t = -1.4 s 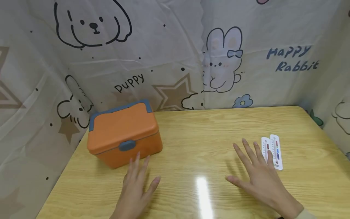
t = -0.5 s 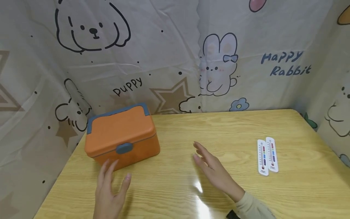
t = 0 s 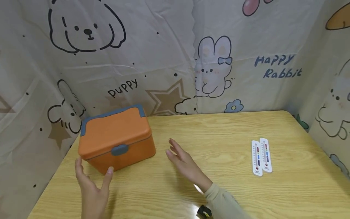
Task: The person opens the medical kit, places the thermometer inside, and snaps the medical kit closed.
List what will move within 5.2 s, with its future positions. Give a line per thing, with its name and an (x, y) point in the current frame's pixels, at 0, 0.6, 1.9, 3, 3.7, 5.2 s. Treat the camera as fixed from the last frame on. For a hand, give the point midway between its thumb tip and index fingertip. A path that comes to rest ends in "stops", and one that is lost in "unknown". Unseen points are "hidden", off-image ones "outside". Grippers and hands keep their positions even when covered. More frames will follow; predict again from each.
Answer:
orange medical kit with blue handle: (117, 139) (117, 139) (117, 139) (129, 137) (137, 137) (165, 135)
left hand: (97, 161) (94, 155) (101, 159) (113, 157) (120, 157) (146, 155)
right hand: (169, 143) (156, 143) (149, 143) (158, 145) (165, 147) (191, 149)

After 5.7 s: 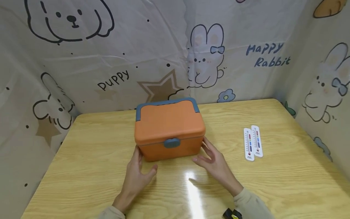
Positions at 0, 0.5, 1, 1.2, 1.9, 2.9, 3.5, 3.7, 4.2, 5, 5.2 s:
orange medical kit with blue handle: (170, 130) (182, 134) (189, 137) (191, 138) (194, 140) stops
left hand: (149, 151) (159, 154) (165, 159) (166, 160) (167, 163) (164, 165) (166, 171) (174, 177) (197, 170) (203, 164) (202, 162)
right hand: (197, 145) (209, 150) (217, 155) (219, 157) (222, 159) (230, 125) (210, 116) (209, 116) unknown

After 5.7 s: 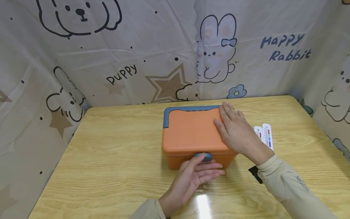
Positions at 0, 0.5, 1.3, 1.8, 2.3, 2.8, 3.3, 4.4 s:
left hand: (209, 156) (209, 155) (209, 163) (206, 164) (206, 164) (201, 171) (165, 160) (169, 151)

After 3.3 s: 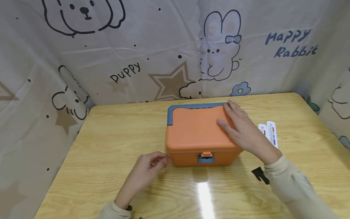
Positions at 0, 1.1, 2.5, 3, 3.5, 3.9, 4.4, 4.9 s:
orange medical kit with blue handle: (205, 134) (206, 136) (207, 141) stops
left hand: (169, 157) (173, 149) (173, 156) (171, 154) (171, 148) (169, 140) (169, 133) (167, 126)
right hand: (220, 112) (239, 144) (244, 150) (246, 148) (249, 143) (250, 135) (253, 129) (251, 123)

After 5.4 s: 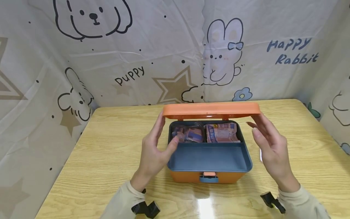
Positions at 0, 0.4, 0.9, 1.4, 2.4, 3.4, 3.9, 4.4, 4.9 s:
left hand: (170, 124) (170, 120) (171, 115) (172, 117) (173, 117) (169, 117) (170, 119) (169, 120) unknown
right hand: (251, 120) (251, 114) (247, 107) (243, 104) (235, 103) (231, 109) (232, 113) stops

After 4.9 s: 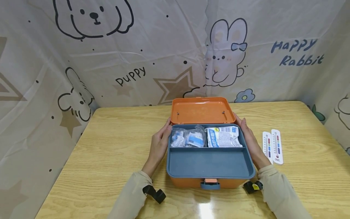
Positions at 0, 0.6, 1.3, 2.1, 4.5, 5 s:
right hand: (236, 115) (236, 116) (236, 116) (244, 123) (283, 152) unknown

